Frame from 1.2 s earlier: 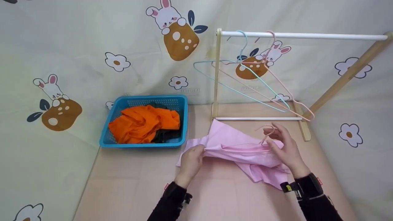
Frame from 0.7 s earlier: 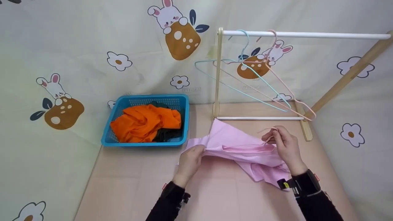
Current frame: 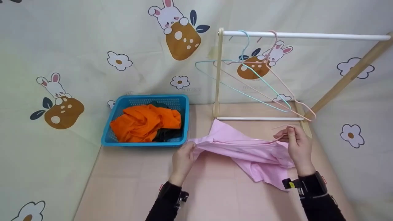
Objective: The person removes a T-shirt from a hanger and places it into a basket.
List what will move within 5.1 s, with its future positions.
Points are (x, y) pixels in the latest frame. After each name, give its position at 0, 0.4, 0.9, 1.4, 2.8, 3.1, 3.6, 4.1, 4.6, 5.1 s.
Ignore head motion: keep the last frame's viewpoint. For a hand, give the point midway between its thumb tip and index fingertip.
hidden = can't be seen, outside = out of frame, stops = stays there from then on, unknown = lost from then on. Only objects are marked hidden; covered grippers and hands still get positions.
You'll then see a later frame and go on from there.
pink wire hanger: (261, 143) (261, 143) (251, 146) (247, 149) (224, 142) (232, 141) (255, 124) (311, 94) (346, 83) (343, 90)
left hand: (192, 148) (193, 152) (206, 145) (205, 149) (176, 148) (185, 146) (181, 135) (191, 142) (192, 144) (200, 146)
right hand: (284, 131) (288, 129) (266, 131) (258, 136) (274, 144) (278, 147) (307, 138) (356, 129) (375, 133) (372, 135)

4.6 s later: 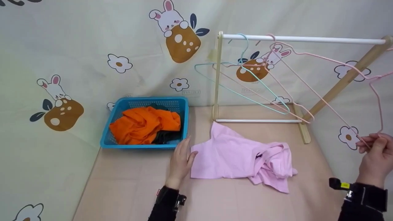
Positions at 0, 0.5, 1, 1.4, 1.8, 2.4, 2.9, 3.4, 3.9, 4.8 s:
pink T-shirt: (243, 158) (243, 158) (243, 158) (243, 158) (244, 158) (244, 159) (240, 163) (225, 142) (188, 118) (167, 118)
pink wire hanger: (344, 86) (341, 93) (308, 74) (293, 83) stops
left hand: (191, 146) (199, 149) (216, 153) (231, 159) (239, 160) (239, 165) (226, 163) (208, 143) (172, 121) (159, 128)
right hand: (373, 135) (369, 136) (350, 111) (338, 110) (343, 113) (318, 137) (297, 143) (290, 145) (288, 145) (286, 146)

